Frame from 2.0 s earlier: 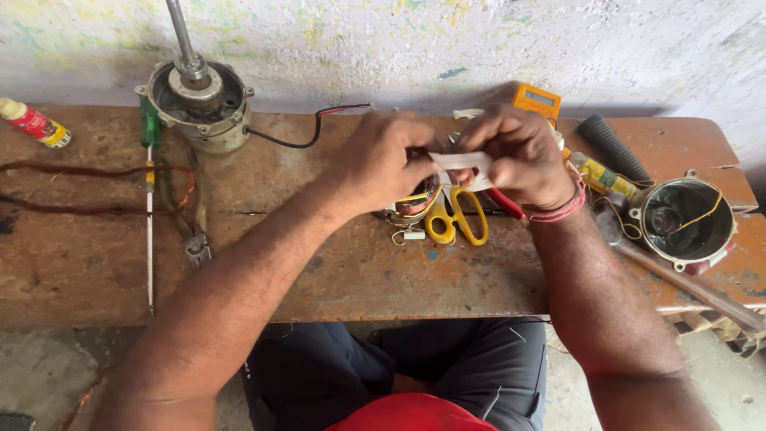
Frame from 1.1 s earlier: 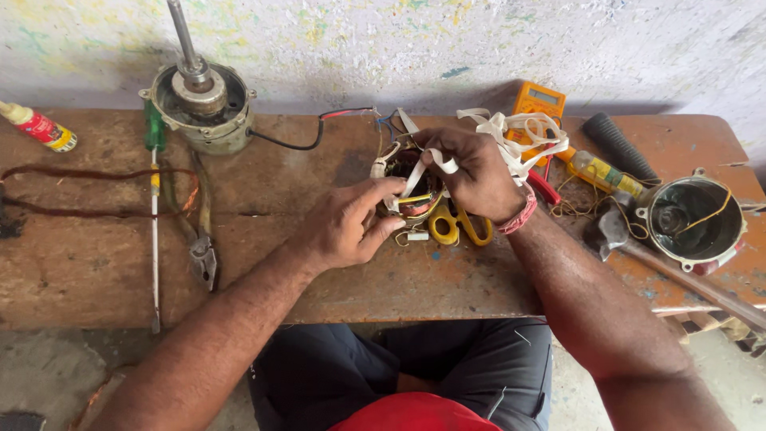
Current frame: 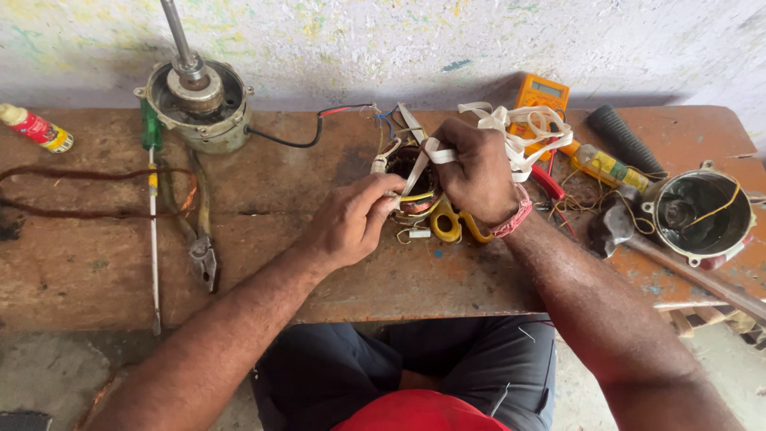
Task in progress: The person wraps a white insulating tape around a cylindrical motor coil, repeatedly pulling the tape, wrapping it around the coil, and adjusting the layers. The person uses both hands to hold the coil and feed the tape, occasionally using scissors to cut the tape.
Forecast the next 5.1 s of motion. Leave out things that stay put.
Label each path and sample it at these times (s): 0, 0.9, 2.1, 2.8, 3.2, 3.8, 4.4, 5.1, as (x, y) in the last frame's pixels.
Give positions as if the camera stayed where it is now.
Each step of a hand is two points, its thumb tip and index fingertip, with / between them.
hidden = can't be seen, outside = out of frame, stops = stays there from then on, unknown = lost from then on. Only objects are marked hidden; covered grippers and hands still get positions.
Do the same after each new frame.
left hand: (393, 201)/(402, 186) (400, 231)/(395, 196) (394, 201)/(403, 190) (395, 204)/(400, 194) (393, 210)/(396, 201) (393, 220)/(401, 194) (400, 229)/(368, 147) (396, 239)/(392, 154)

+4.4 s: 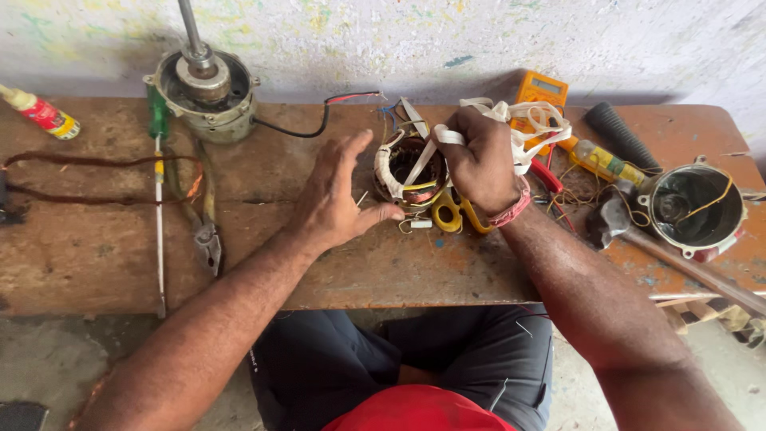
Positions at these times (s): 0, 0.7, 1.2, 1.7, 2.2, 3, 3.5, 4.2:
white insulating cloth tape: (458, 134) (456, 138) (455, 139) (455, 139) (457, 154) (489, 211) (454, 244) (404, 239)
left hand: (403, 215)/(373, 134) (400, 226)/(396, 140) (403, 217)/(406, 185) (408, 209)/(402, 185) (407, 208)/(402, 181) (392, 223)/(419, 206) (371, 309)/(361, 301) (405, 292)/(399, 221)
right hand: (442, 132)/(448, 141) (442, 137)/(452, 144) (439, 138)/(449, 144) (442, 138)/(452, 145) (436, 167)/(435, 168) (416, 278)/(405, 266) (671, 75)/(663, 80) (419, 190)/(423, 177)

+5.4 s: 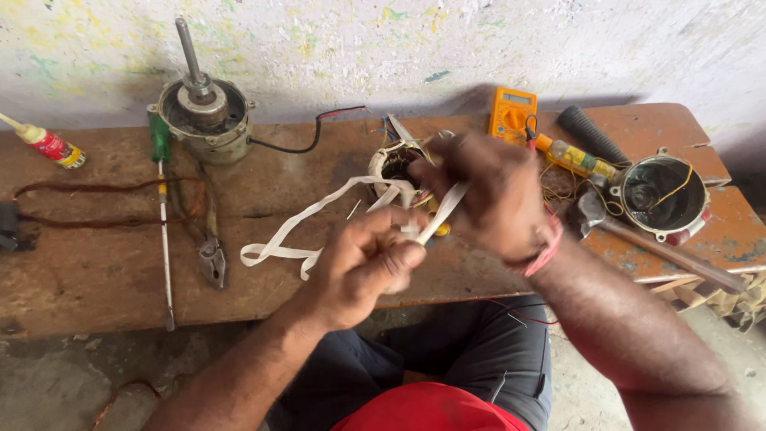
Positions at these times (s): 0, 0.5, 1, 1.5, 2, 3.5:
white insulating cloth tape: (401, 221) (343, 204) (355, 238) (330, 244) stops
left hand: (411, 286)/(417, 268) (238, 192)/(249, 198) (289, 244)/(278, 226) (423, 274)/(425, 290) (398, 223)/(420, 231) (371, 225)/(372, 211)
right hand: (433, 165)/(443, 153) (615, 69)/(610, 90) (628, 84)/(605, 89) (451, 183)/(443, 181) (440, 216)/(437, 216) (431, 245)/(440, 250)

